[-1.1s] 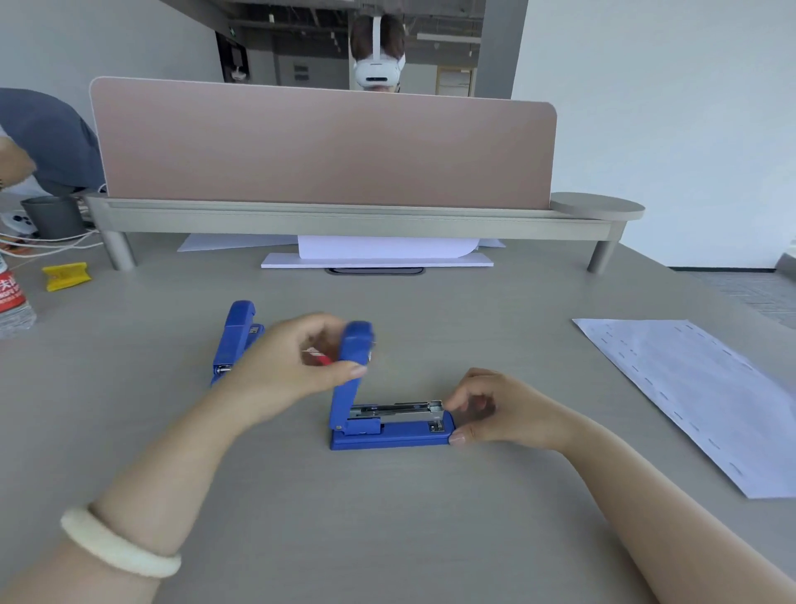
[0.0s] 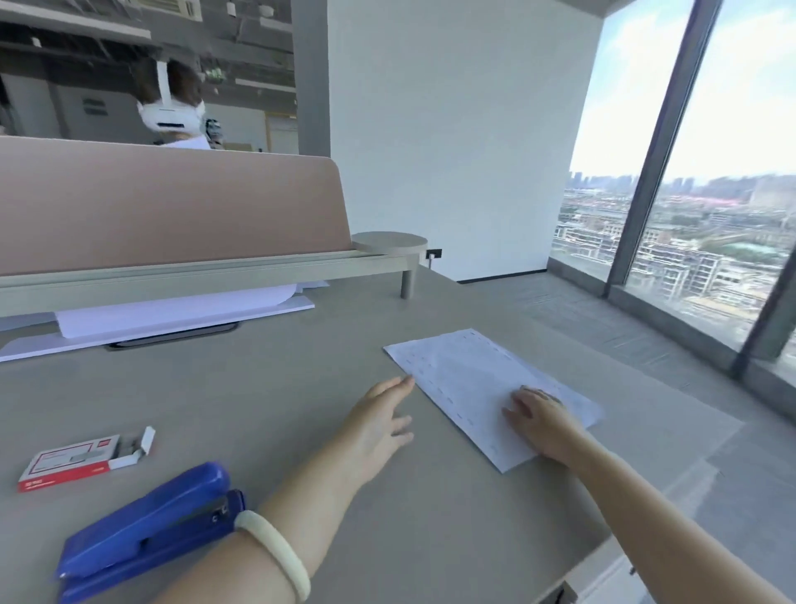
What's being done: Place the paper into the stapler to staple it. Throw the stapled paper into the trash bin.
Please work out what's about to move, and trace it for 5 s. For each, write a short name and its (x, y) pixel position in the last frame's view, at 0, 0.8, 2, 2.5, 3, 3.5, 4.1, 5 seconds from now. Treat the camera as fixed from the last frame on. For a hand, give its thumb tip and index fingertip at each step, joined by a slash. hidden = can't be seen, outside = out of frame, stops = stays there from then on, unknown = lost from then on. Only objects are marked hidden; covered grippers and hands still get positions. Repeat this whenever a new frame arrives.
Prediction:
blue stapler: (149, 533) (149, 533) (177, 517) (176, 532) (177, 542) (177, 528) outside (10, 476)
white paper with staples: (485, 392) (486, 392) (282, 413) (273, 416) (283, 413) (278, 409) (271, 412) (205, 441)
left hand: (416, 379)/(404, 376) (444, 415)/(448, 372) (179, 452)/(134, 502) (227, 403)/(225, 433) (244, 429)/(259, 398) (201, 500)/(200, 488) outside/(4, 476) (182, 514)/(234, 500)
right hand: (506, 405)/(511, 405) (502, 420)/(499, 395) (353, 404)/(348, 395) (343, 409)/(339, 398) (346, 407)/(342, 399) (350, 408)/(345, 396) (347, 407)/(342, 397) (308, 425)/(307, 370)

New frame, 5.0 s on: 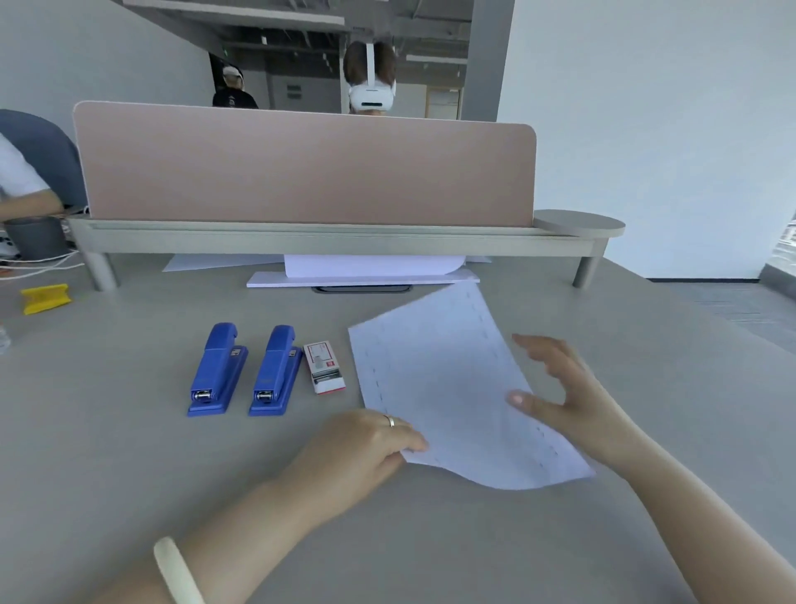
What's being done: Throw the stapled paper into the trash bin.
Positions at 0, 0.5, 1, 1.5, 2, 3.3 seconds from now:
white paper with staples: (450, 386) (428, 390) (505, 449) (495, 449) (555, 349) outside
left hand: (394, 441)/(428, 443) (426, 430)/(424, 441) (439, 399)/(459, 396) (435, 440)/(451, 420) (476, 368)/(499, 387) outside
right hand: (502, 396)/(504, 342) (465, 435)/(510, 445) (484, 401)/(486, 411) (479, 403)/(493, 426) (705, 357)/(722, 275) unknown

